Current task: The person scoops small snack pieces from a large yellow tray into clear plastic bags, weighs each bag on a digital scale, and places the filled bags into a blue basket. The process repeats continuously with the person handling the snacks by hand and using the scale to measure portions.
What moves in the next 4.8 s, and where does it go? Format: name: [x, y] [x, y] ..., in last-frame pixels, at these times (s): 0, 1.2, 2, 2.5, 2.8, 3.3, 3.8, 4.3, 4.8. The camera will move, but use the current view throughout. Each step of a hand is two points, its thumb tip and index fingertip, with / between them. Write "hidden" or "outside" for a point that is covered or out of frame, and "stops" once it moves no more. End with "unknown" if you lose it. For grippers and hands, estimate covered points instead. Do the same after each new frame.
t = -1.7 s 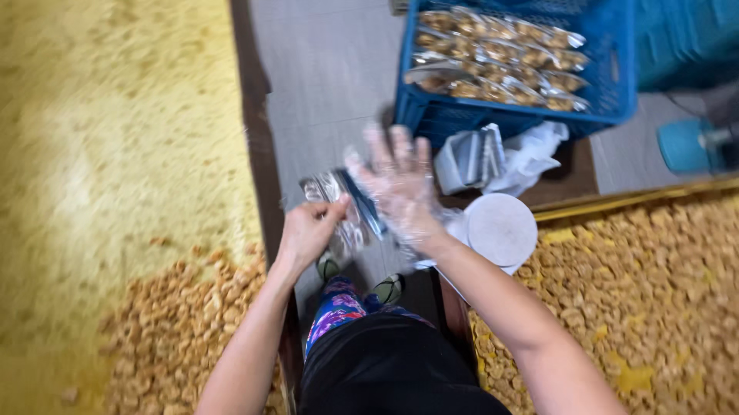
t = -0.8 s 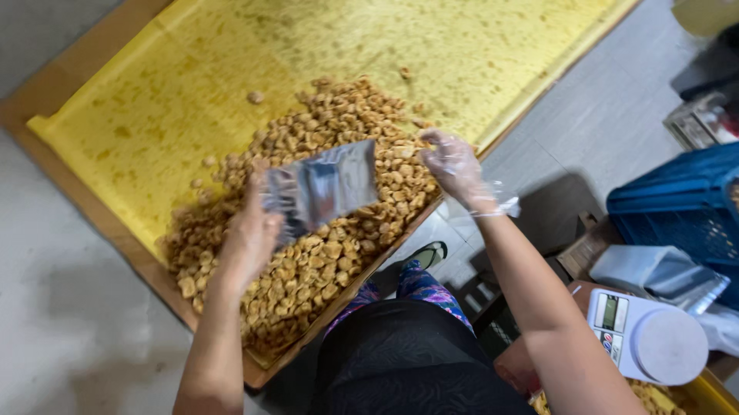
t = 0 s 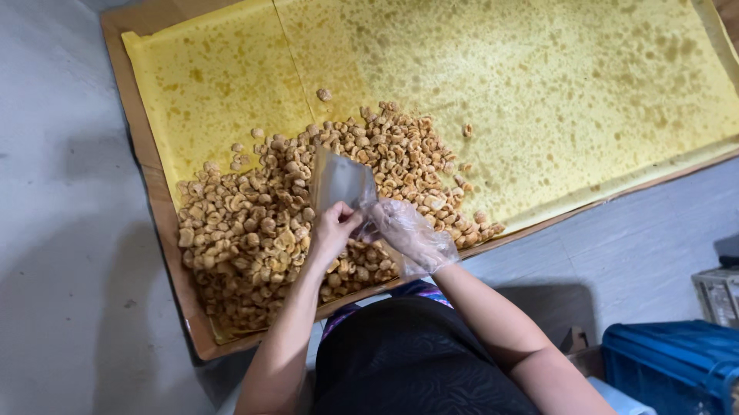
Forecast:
clear and silver plastic pouch: [344, 190] [307, 153] [318, 164] [319, 166] [325, 170] [345, 168] [349, 160] [352, 150] [326, 173]
left hand: [358, 217]/[357, 218] [322, 194]/[291, 146] [264, 179]/[261, 167] [274, 174]/[267, 172] [283, 169]/[277, 174] [279, 170]/[287, 177] [285, 172]/[290, 173] [333, 162]/[348, 152] [302, 189]/[315, 153]
right hand: [369, 206]/[367, 221] [321, 164]/[314, 138] [366, 169]/[360, 168] [353, 170]/[346, 180] [358, 180]/[358, 176] [399, 175]/[397, 174] [394, 162]/[388, 162] [370, 157]/[369, 143] [398, 199]/[423, 173]

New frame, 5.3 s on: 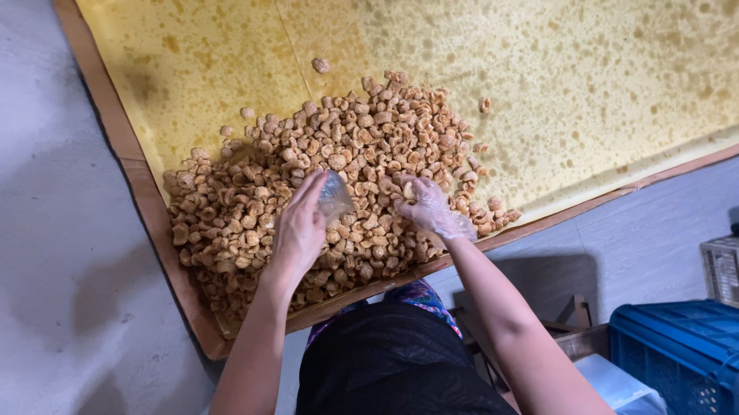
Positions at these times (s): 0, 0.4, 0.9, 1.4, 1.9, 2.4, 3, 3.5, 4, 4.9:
clear and silver plastic pouch: [334, 197] [359, 188] [359, 187] [344, 195] [294, 223] [298, 222] [364, 195] [368, 187] [344, 220] [308, 215]
handful of golden snack pieces: [409, 191] [389, 187] [375, 178] hidden hidden hidden hidden hidden hidden hidden
left hand: [317, 213]/[326, 174] [366, 209]/[355, 168] [365, 209]/[344, 166] [345, 215]/[329, 174] [296, 241]/[281, 204] [293, 246]/[285, 200] [367, 221]/[345, 176] [374, 218]/[344, 173] [332, 229]/[329, 192] [299, 241]/[292, 195]
right hand: [394, 206]/[398, 176] [392, 199]/[373, 150] [385, 154]/[366, 148] [401, 131]/[392, 130] [351, 214]/[371, 173] [381, 210]/[374, 193] [401, 168]/[390, 149] [390, 165]/[392, 138] [450, 130]/[439, 125] [373, 185]/[379, 149]

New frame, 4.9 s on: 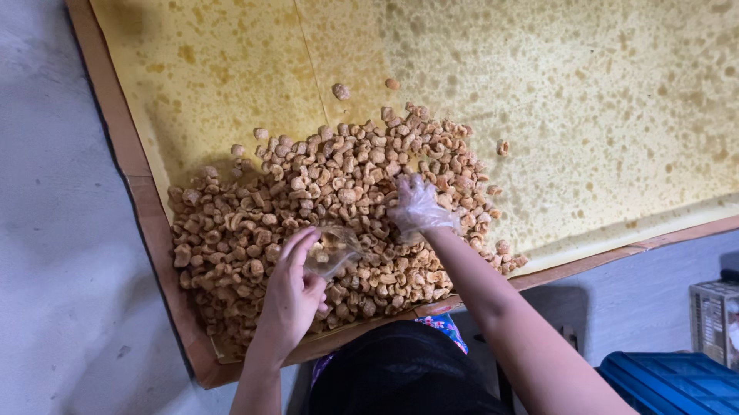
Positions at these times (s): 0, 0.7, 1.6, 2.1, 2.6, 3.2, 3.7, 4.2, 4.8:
clear and silver plastic pouch: [330, 250] [340, 244] [381, 237] [334, 251] [315, 266] [321, 267] [389, 230] [399, 238] [371, 244]
handful of golden snack pieces: hidden [410, 208] [390, 263] hidden hidden hidden hidden hidden hidden
handful of golden snack pieces: hidden hidden hidden hidden [372, 215] [381, 219] [416, 242] hidden hidden
left hand: [319, 277]/[315, 227] [336, 270]/[325, 214] [374, 255]/[372, 218] [324, 283]/[324, 235] [303, 290]/[302, 248] [309, 288]/[307, 244] [391, 251]/[379, 211] [381, 247]/[381, 213] [359, 258]/[356, 218]
right hand: [392, 212]/[401, 174] [396, 209]/[400, 192] [413, 287]/[391, 249] [435, 199]/[431, 192] [364, 227]/[381, 192] [383, 234]/[375, 215] [432, 231]/[426, 214] [448, 250]/[461, 234] [530, 205]/[532, 198]

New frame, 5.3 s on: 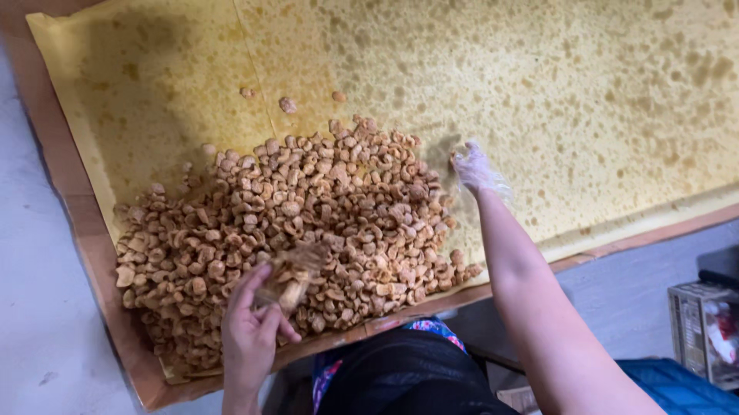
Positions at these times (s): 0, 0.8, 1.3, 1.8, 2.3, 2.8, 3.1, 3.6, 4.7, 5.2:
clear and silver plastic pouch: [291, 278] [294, 275] [292, 254] [317, 253] [503, 350] outside outside outside outside outside
left hand: [276, 307]/[267, 265] [277, 301]/[269, 256] [267, 283]/[269, 244] [296, 298]/[308, 254] [513, 406]/[554, 395] outside outside outside [442, 254]/[454, 222] outside
right hand: [449, 149]/[465, 134] [342, 225]/[339, 215] [393, 245]/[396, 230] [446, 322]/[450, 307] outside outside outside outside outside outside

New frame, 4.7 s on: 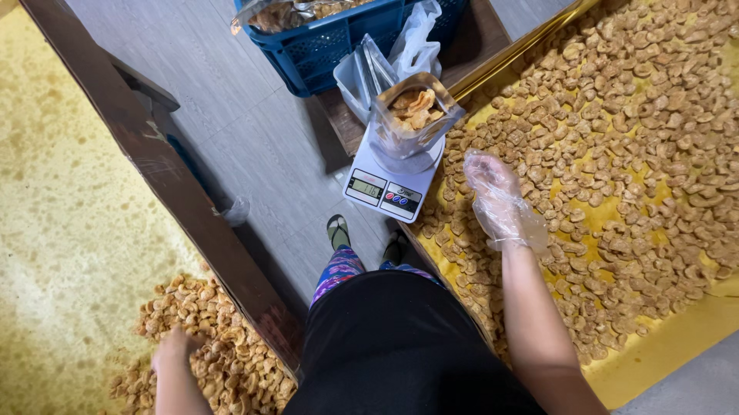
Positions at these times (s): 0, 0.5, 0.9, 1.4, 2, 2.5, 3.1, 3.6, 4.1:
clear and silver plastic pouch: [413, 121] [419, 110] [423, 62] [418, 62] [411, 20] [425, 94] [404, 128] [416, 132] [416, 128]
left hand: [209, 332]/[179, 328] [418, 133]/[409, 106] [412, 9]/[391, 6] [415, 78]/outside [425, 133]/outside [423, 97]/[410, 90] [405, 119]/[430, 97] [424, 120]/[447, 114] [420, 113]/[416, 99]
right hand: [468, 171]/[469, 158] [452, 185]/[450, 175] [469, 150]/[444, 137] [466, 146]/[448, 119] [452, 133]/[420, 120] [458, 158]/[430, 138] [442, 171]/[428, 147] [442, 168]/[422, 155] [444, 172]/[420, 157]

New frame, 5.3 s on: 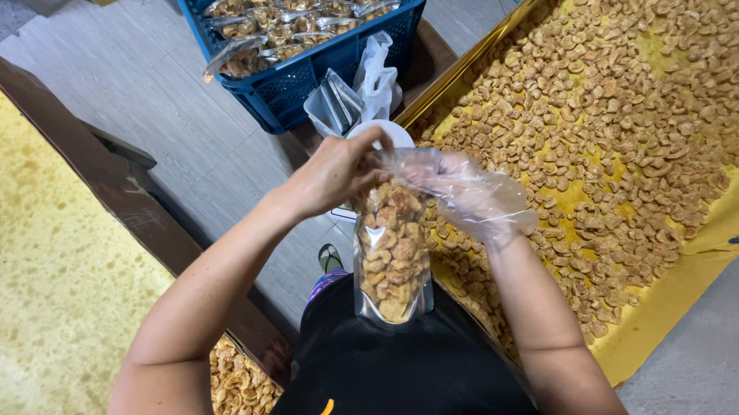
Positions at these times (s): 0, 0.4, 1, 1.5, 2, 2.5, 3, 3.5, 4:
clear and silver plastic pouch: [393, 236] [399, 245] [395, 257] [372, 264] [283, 41] [295, 87] [270, 100] stops
left hand: [388, 172]/[379, 156] [409, 178]/[402, 170] [351, 203]/[339, 203] [342, 205]/[356, 182] [261, 46]/[279, 14] [300, 110]/[301, 79] [412, 200]/[420, 193] [334, 143]/[323, 140] [318, 165]/[317, 168]
right hand: [409, 176]/[398, 167] [433, 172]/[427, 172] [414, 190]/[409, 194] [382, 199]/[371, 194] [417, 162]/[412, 158] [404, 147]/[402, 148] [323, 165]/[330, 127] [374, 156]/[382, 143] [388, 176]/[391, 172]

